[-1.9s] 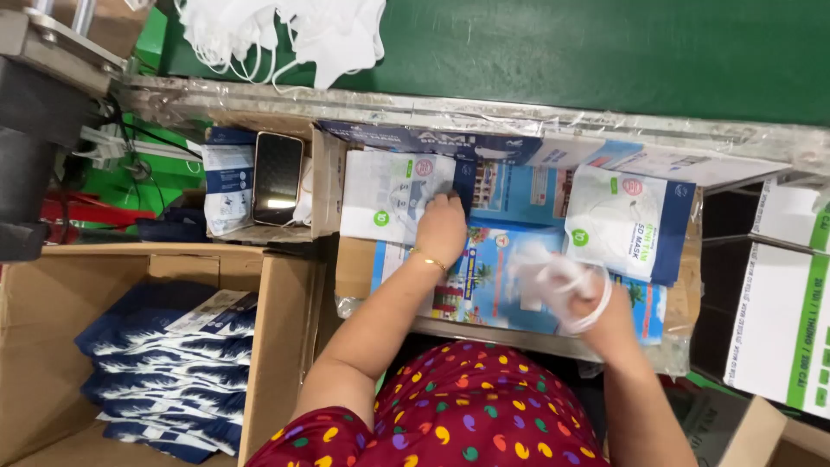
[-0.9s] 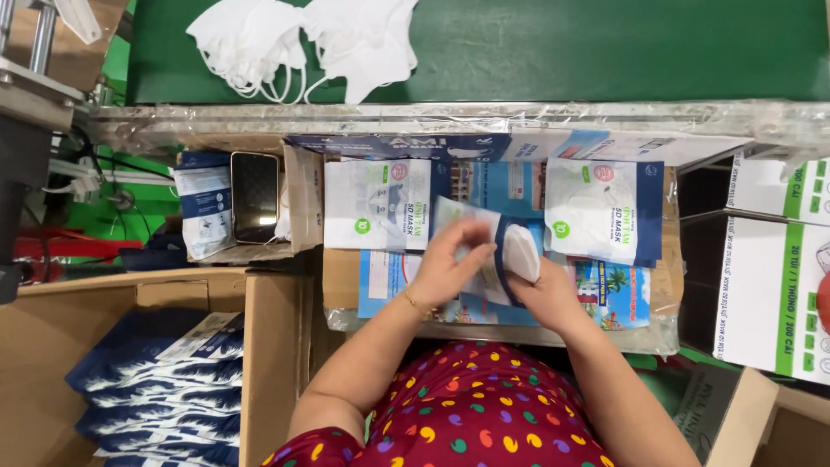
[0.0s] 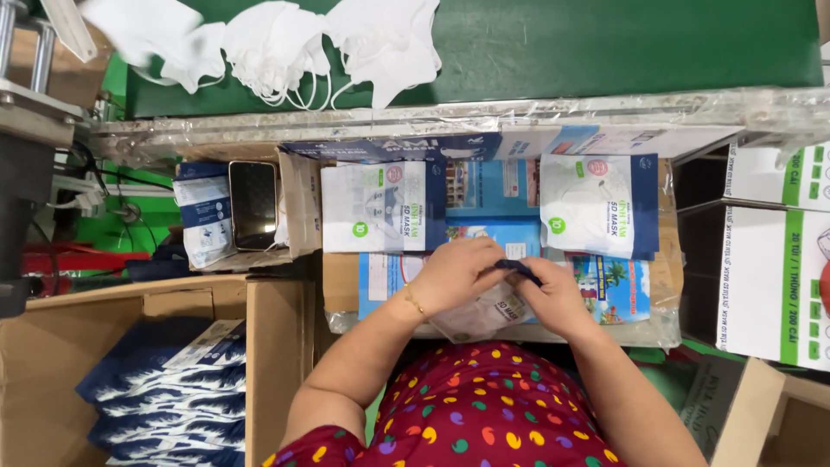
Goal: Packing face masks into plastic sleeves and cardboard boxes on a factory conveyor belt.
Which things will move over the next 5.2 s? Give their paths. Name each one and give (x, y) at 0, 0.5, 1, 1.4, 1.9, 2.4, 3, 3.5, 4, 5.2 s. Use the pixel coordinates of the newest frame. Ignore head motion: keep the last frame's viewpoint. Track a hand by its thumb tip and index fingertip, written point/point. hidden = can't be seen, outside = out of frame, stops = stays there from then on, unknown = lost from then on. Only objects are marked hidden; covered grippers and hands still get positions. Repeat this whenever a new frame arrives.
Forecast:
bundle of white face masks: (385, 45) (385, 45) (385, 45) (385, 45) outside (533, 214) (490, 272) (501, 272) (590, 305) (507, 278)
white and navy mask sleeve: (482, 301) (509, 292) (537, 263) (639, 190) (631, 189) (617, 206) stops
white and navy mask sleeve: (383, 206) (383, 206) (383, 206) (383, 206) (383, 206) (383, 206) (383, 206) (383, 206) (319, 235) (407, 232)
left hand: (502, 277)/(502, 266) (514, 270)/(510, 264) (507, 227)/(512, 215) (498, 178)/(498, 144) (414, 20)/(415, 4) (492, 217)/(485, 188) (455, 248)/(475, 260) (491, 294)/(510, 235) (475, 225)/(472, 193) (484, 236)/(481, 230)
right hand: (514, 282)/(509, 276) (524, 274)/(521, 260) (565, 255)/(569, 254) (683, 197)/(715, 184) (632, 236)/(662, 209) (548, 221)/(544, 201) (508, 281)/(502, 266) (504, 291)/(542, 230) (584, 280)/(573, 262) (519, 280)/(518, 252)

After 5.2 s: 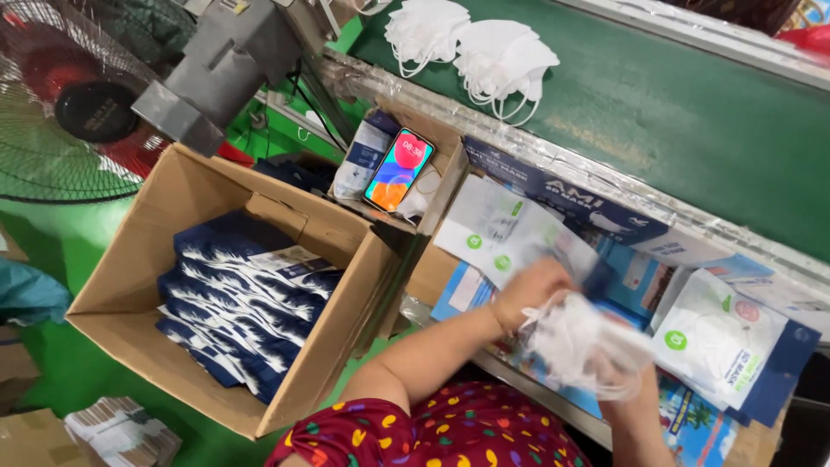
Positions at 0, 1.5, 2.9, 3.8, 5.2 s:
bundle of white face masks: (503, 60) (503, 60) (573, 311) (567, 337) (600, 324)
white and navy mask sleeve: (545, 257) (572, 360) (723, 342) stops
white and navy mask sleeve: (480, 221) (480, 221) (480, 221) (480, 221) (559, 277)
left hand: (570, 296)/(570, 289) (572, 354)/(573, 348) (522, 268)/(536, 217) (541, 321)/(587, 311) (558, 313)/(552, 309)
right hand: (584, 352)/(595, 327) (568, 358)/(570, 348) (587, 335)/(598, 316) (554, 350)/(553, 331) (589, 316)/(598, 317)

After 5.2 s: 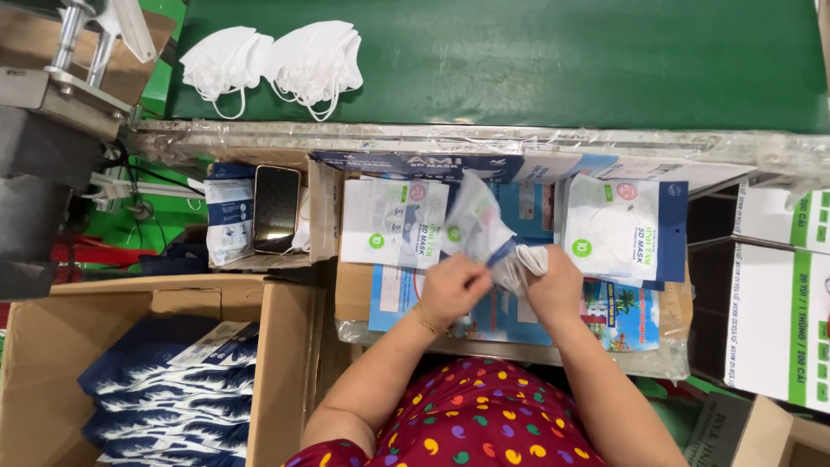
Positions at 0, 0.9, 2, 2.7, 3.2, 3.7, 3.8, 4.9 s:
white and navy mask sleeve: (485, 233) (494, 307) hidden hidden hidden hidden hidden hidden
stack of filled mask sleeves: hidden hidden (632, 250) (616, 292) (759, 463) outside outside outside
left hand: (487, 270)/(479, 269) (500, 281)/(494, 267) (605, 238)/(575, 219) (547, 305)/(571, 262) (590, 405)/(649, 356) (610, 330)/(633, 307) (607, 330)/(632, 307) (621, 332)/(640, 306)
right hand: (521, 259)/(530, 255) (516, 310)/(514, 295) (656, 258)/(697, 235) (609, 328)/(714, 274) (794, 423)/(786, 418) outside outside outside

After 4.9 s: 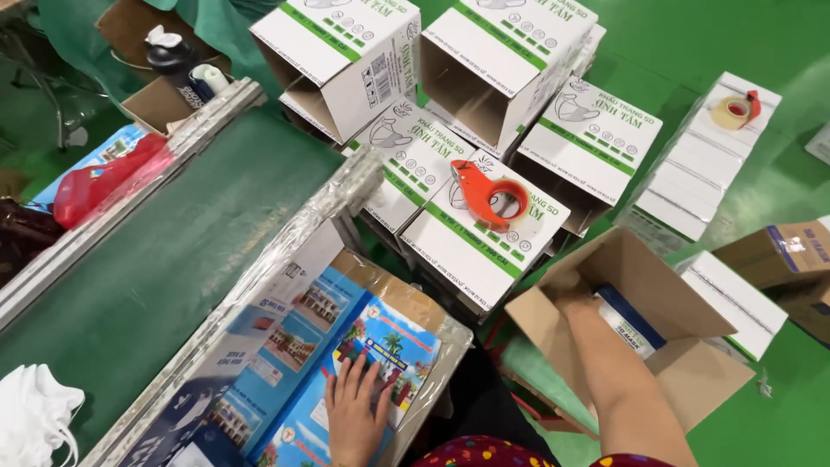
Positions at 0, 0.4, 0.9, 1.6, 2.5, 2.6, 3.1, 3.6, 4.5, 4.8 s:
bundle of white face masks: (35, 415) (35, 415) (35, 415) (35, 415) (35, 415) (35, 415) (35, 415) (35, 415) (347, 362) (362, 384)
stack of filled mask sleeves: (622, 324) (617, 320) (606, 334) stops
left hand: (388, 389)/(374, 364) (391, 383)/(378, 359) (365, 383)/(325, 356) (361, 378)/(343, 373) (355, 371)/(337, 359) (353, 370)/(335, 358) (357, 370)/(336, 358) (175, 392)/(118, 388) (292, 466)/(224, 437) (338, 435)/(291, 392)
right hand: (551, 302)/(563, 280) (570, 261)/(575, 262) (364, 359)/(358, 350) (335, 394)/(338, 385) (334, 385)/(338, 376) (333, 384)/(337, 375) (339, 383)/(340, 374) (347, 391)/(352, 384) (340, 392)/(330, 370) (351, 423)/(330, 393)

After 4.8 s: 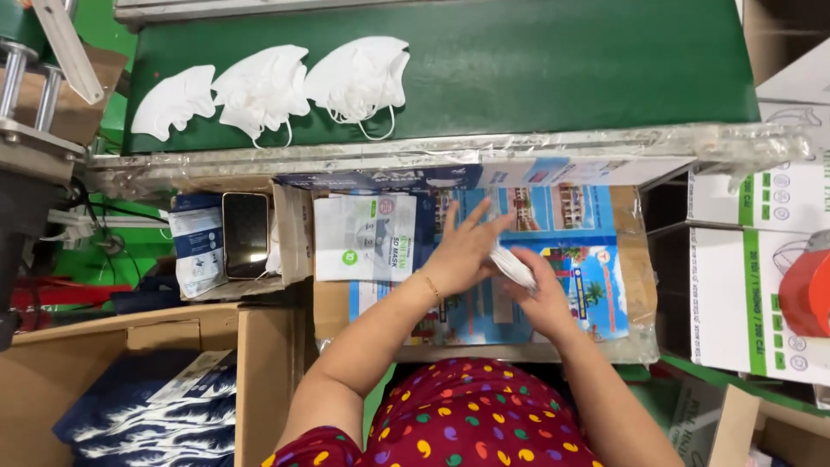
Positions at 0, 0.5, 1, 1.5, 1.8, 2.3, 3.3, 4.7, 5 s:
bundle of white face masks: (511, 266) (556, 340) (511, 262) (530, 247) (520, 270) hidden hidden hidden hidden
bundle of white face masks: (357, 79) (357, 79) (357, 79) (357, 79) (357, 79) (357, 79) (357, 79) (494, 267) (517, 266)
white and navy mask sleeve: (372, 237) (363, 229) (367, 232) (467, 229) (489, 276) (494, 264) (565, 230) (560, 216) (560, 216)
left hand: (495, 280)/(513, 223) (417, 237)/(413, 211) (418, 230)/(409, 232) (489, 260)/(481, 260) (492, 241)/(493, 225) (487, 220)/(485, 219) (455, 132)/(436, 81) (439, 241)/(438, 210) (410, 237)/(407, 220)
right hand: (505, 284)/(515, 252) (560, 296)/(547, 280) (522, 283)/(517, 265) (498, 261)/(508, 249) (499, 287)/(502, 274) (503, 289)/(504, 272) (595, 239)/(586, 243) (508, 289)/(501, 267) (527, 263)/(524, 254)

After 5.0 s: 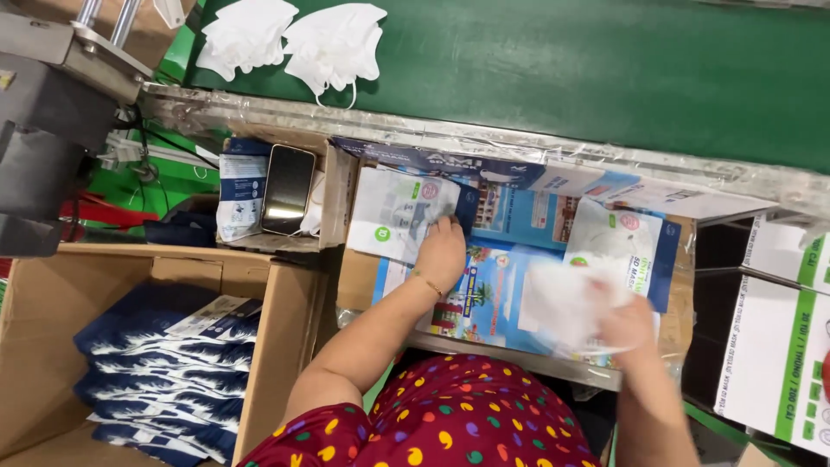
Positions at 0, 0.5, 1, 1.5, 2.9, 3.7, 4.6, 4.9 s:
bundle of white face masks: (571, 305) (496, 279) (535, 281) hidden hidden hidden hidden hidden
bundle of white face masks: (335, 45) (335, 45) (335, 45) (335, 45) (504, 96) (511, 291) (520, 285) (513, 288)
white and navy mask sleeve: (409, 217) (461, 222) (489, 253) (503, 300) (619, 259) (624, 252) stops
white and navy mask sleeve: hidden (420, 219) (420, 219) (420, 219) (420, 219) (420, 219) (416, 216) (493, 235)
left hand: (454, 241)/(454, 223) (489, 263)/(483, 254) (516, 273)/(508, 274) (511, 258)/(505, 259) (475, 123)/(477, 98) (484, 279)/(521, 248) (457, 223)/(451, 220) (501, 278)/(488, 268)
right hand: (572, 294)/(570, 284) (508, 288)/(523, 248) (524, 301)/(523, 292) (528, 303)/(526, 292) (625, 282)/(662, 257) (498, 312)/(519, 267) (527, 318)/(517, 292) (519, 287)/(525, 270)

